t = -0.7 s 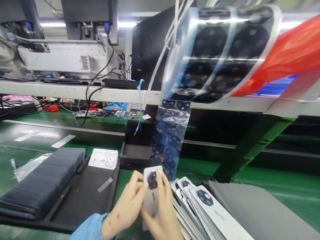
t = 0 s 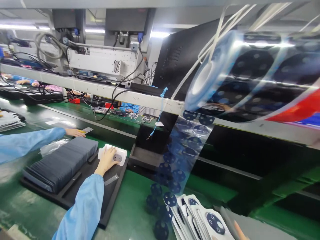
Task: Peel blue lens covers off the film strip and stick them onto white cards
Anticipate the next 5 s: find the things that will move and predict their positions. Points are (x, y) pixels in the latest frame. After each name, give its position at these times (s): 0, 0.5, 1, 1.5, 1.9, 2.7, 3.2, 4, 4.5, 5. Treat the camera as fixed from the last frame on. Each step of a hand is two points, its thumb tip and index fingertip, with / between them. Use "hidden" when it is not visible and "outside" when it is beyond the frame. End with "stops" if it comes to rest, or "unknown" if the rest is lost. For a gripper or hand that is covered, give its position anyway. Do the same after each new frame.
white card: (113, 155) (133, 191) (144, 195) (143, 193) (144, 195) (147, 186) (160, 206) (165, 212) stops
blue lens cover: hidden hidden hidden hidden (162, 204) (185, 208) (171, 185) (172, 191) stops
clear film strip of lens covers: (179, 163) (179, 163) (173, 151) (175, 152) (177, 153) (188, 152) stops
left hand: (119, 156)/(119, 151) (143, 174)/(138, 177) (155, 176)/(145, 180) (154, 170)/(145, 177) (156, 172)/(147, 179) (150, 167)/(146, 175) (152, 178)/(152, 174) (154, 193)/(154, 183) stops

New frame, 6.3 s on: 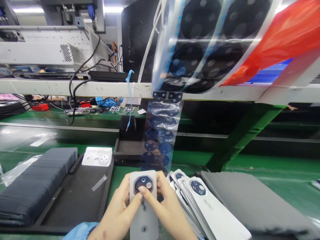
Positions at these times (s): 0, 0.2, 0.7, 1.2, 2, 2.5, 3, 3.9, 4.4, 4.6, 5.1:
white card: (144, 207) (142, 198) (204, 198) (199, 203) (203, 204) (208, 208) stops
white card: (97, 157) (97, 157) (97, 157) (97, 157) (96, 157) (97, 157) (106, 167) (137, 198) (145, 206) (140, 201) (134, 186)
blue lens cover: (143, 185) (137, 178) (198, 183) (194, 189) (197, 193) stops
blue lens cover: hidden hidden hidden hidden hidden hidden hidden hidden (170, 187) (163, 181) (148, 187)
left hand: (146, 189)/(146, 177) (139, 179)/(139, 172) (104, 155)/(104, 148) (103, 162)/(100, 151) (103, 159)/(101, 151) (97, 151)/(96, 149) unknown
right hand: (142, 185)/(144, 187) (134, 212)/(154, 179) (202, 200)/(203, 181) (193, 203)/(199, 189) (189, 210)/(193, 190) (168, 209)/(174, 187) (146, 193)/(144, 175) (150, 195)/(148, 185) (160, 202)/(153, 207) (156, 202)/(153, 210) (150, 181)/(159, 187)

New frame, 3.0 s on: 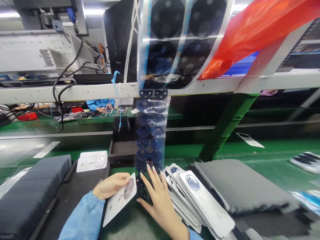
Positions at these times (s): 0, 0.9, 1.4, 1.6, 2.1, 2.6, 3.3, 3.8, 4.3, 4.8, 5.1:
white card: (101, 170) (137, 198) (146, 203) (141, 199) (127, 186) (124, 192) (119, 192) (123, 188) (128, 193) (123, 192) (122, 199)
blue lens cover: hidden hidden (170, 182) (163, 177) (141, 184) (127, 176) (123, 176) (125, 174) (129, 176) (125, 175) (122, 181)
right hand: (143, 192)/(140, 174) (146, 193)/(144, 183) (156, 198)/(149, 205) (152, 199)/(150, 207) (142, 179)/(152, 184) (132, 174)/(142, 180) (131, 174)/(141, 181) (132, 175)/(138, 180) (130, 171)/(132, 172) (132, 177)/(127, 171) (124, 181)/(124, 179)

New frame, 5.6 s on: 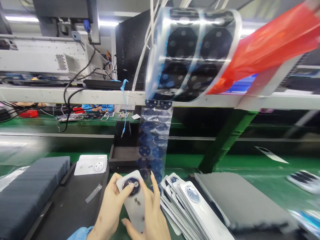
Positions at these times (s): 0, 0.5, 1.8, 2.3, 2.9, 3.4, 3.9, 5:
white card: (135, 201) (199, 210) (211, 215) stops
white card: (91, 165) (93, 164) (121, 185) (139, 203) (130, 191) (135, 198) (142, 205) (144, 211)
blue lens cover: (131, 186) (192, 196) (205, 203) stops
blue lens cover: hidden hidden (157, 212) (156, 216) (148, 200) (141, 186) (144, 187) (142, 191)
clear film strip of lens covers: (153, 147) (153, 147) (154, 156) (161, 155) (159, 148) (157, 143) stops
left hand: (137, 184)/(127, 189) (99, 167)/(95, 156) (124, 173)/(122, 174) (143, 187)/(141, 190) (126, 174)/(127, 173) (130, 184)/(134, 177) (135, 189)/(138, 179) (135, 198)/(137, 183)
right hand: (132, 216)/(141, 179) (196, 209)/(196, 189) (154, 210)/(151, 193) (165, 232)/(148, 227) unknown

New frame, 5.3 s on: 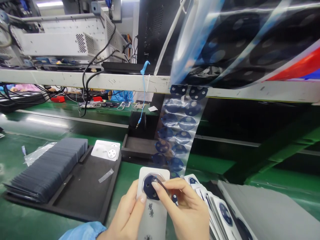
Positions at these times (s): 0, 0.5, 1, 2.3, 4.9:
white card: (151, 208) (152, 209) (150, 206) (147, 186) (221, 219)
white card: (106, 151) (106, 151) (106, 151) (106, 151) (123, 184)
blue lens cover: (153, 187) (153, 187) (151, 183) (147, 169) (211, 203)
left hand: (143, 192)/(147, 177) (142, 192)/(145, 177) (149, 188)/(153, 182) (142, 169)/(148, 174) (133, 164)/(131, 165)
right hand: (155, 183)/(161, 191) (155, 182)/(160, 191) (150, 180)/(173, 168) (150, 186)/(163, 167) unknown

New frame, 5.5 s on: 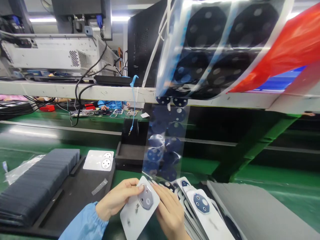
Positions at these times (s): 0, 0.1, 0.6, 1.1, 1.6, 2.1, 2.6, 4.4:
white card: (138, 209) (140, 208) (137, 206) (135, 193) (132, 210) (133, 207) (132, 207) (208, 223)
blue lens cover: hidden hidden hidden hidden (140, 190) (140, 189) (139, 189) (206, 204)
left hand: (146, 187)/(146, 191) (146, 186)/(146, 191) (143, 179)/(142, 186) (132, 172)/(137, 171) (129, 182)/(137, 175) (131, 185)/(137, 176) (131, 184)/(139, 177) (121, 173)/(119, 172)
right hand: (159, 200)/(149, 193) (159, 201)/(150, 196) (155, 205)/(148, 207) unknown

